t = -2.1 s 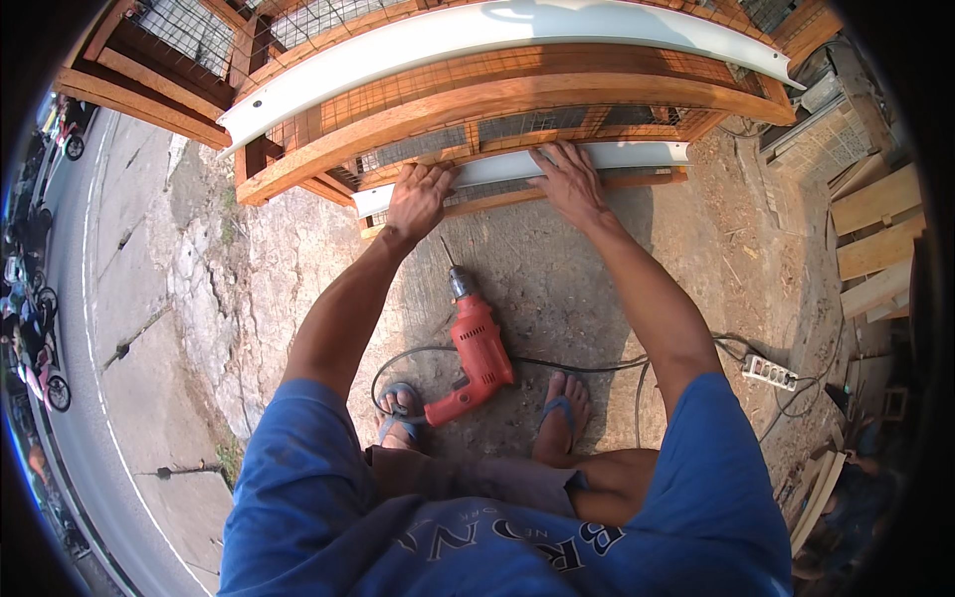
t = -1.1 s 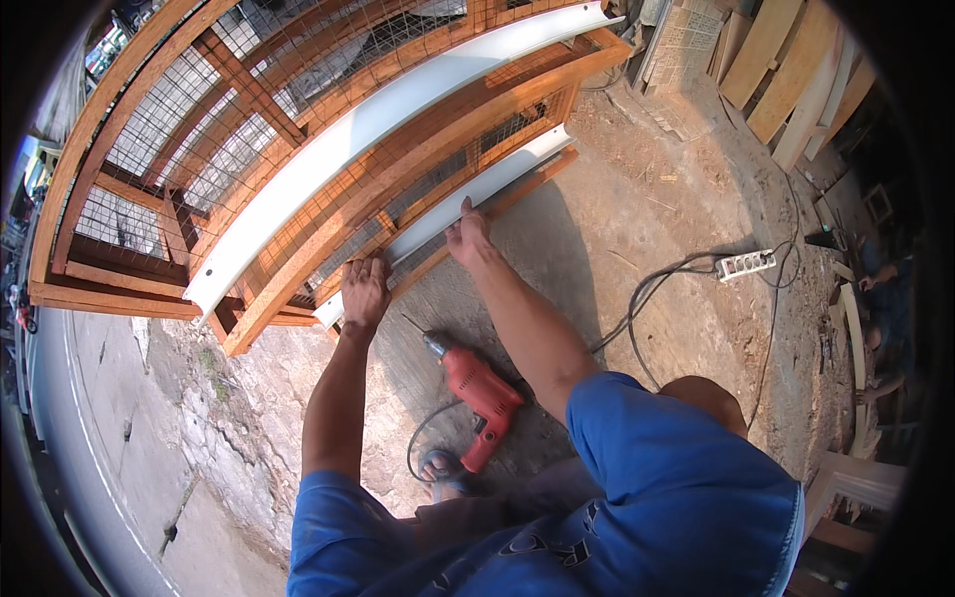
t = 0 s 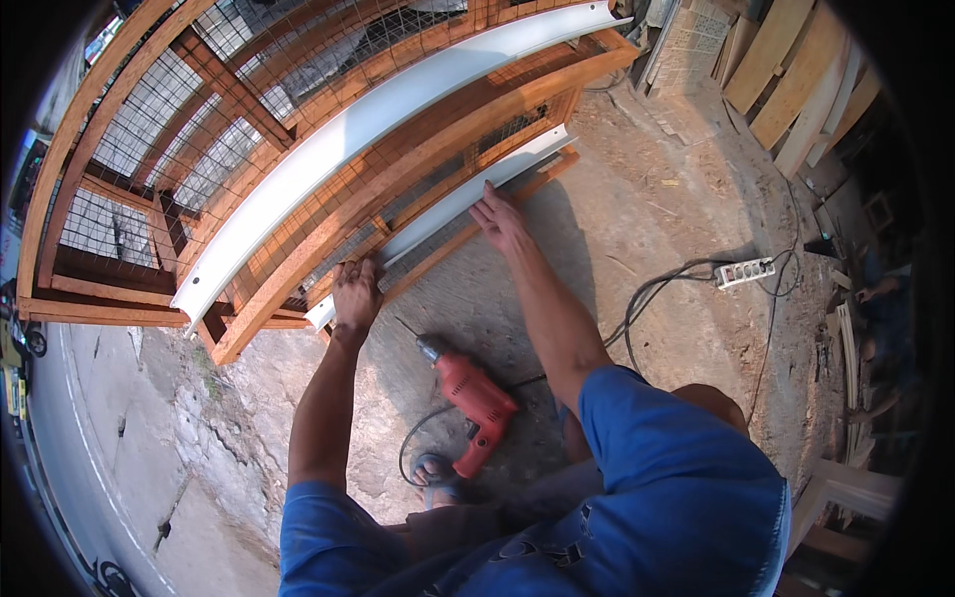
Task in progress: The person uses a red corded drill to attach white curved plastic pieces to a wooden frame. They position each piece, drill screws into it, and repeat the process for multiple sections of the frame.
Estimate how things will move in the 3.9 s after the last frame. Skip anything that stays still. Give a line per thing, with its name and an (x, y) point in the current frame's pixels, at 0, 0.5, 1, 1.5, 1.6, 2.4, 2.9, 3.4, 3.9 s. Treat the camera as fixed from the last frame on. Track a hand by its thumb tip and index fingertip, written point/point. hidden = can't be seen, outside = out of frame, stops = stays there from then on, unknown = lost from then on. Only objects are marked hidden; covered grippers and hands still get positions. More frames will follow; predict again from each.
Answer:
white curved plastic strip: (449, 207) (444, 208) (438, 213) (434, 217) (434, 219) (430, 220) stops
left hand: (374, 285)/(373, 270) (373, 277)/(374, 262) (373, 281)/(373, 270) (376, 283)/(377, 269) (377, 282)/(379, 270) (351, 321)/(333, 322) (333, 296)/(333, 298) (330, 286)/(327, 296) (343, 278)/(334, 294)
right hand: (483, 183)/(481, 186) (476, 178)/(477, 183) (437, 215)/(437, 213) (430, 210)/(440, 216) (431, 211)/(441, 216) (386, 249)/(394, 246) (388, 248)/(396, 245) (365, 266)/(380, 250) (366, 266)/(378, 252)

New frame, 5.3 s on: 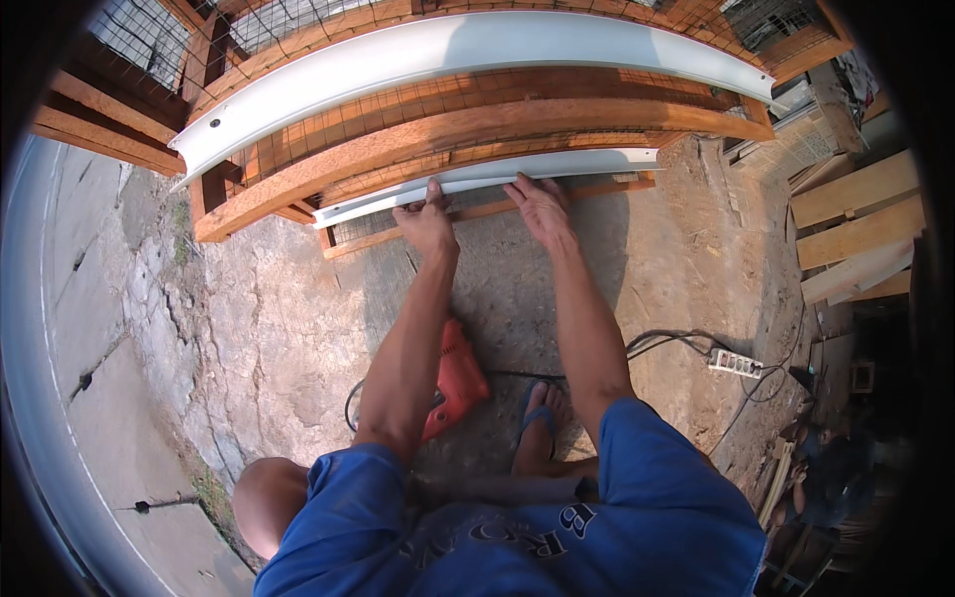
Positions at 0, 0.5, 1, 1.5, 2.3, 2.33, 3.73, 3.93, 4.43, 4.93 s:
white curved plastic strip: (489, 173) (480, 175) (491, 172) (513, 164) (517, 169) (518, 170) (527, 165) (521, 165) (499, 170) (493, 171)
left hand: (431, 181)/(412, 189) (447, 176)/(431, 185) (491, 171)/(469, 168) (482, 168)/(463, 166) (518, 167)/(501, 165) (517, 169)/(500, 167) (538, 153)/(522, 156) (539, 151)/(523, 157) (543, 157)/(523, 166) (361, 201)/(359, 200)
right hand: (520, 175)/(520, 165) (512, 164)/(521, 164) (533, 170)/(532, 163) (548, 158)/(553, 153) (582, 161)/(576, 159) (582, 161)/(576, 159) (634, 149)/(614, 149) (644, 143)/(626, 151) (649, 150)/(630, 153) (634, 152)/(616, 151)

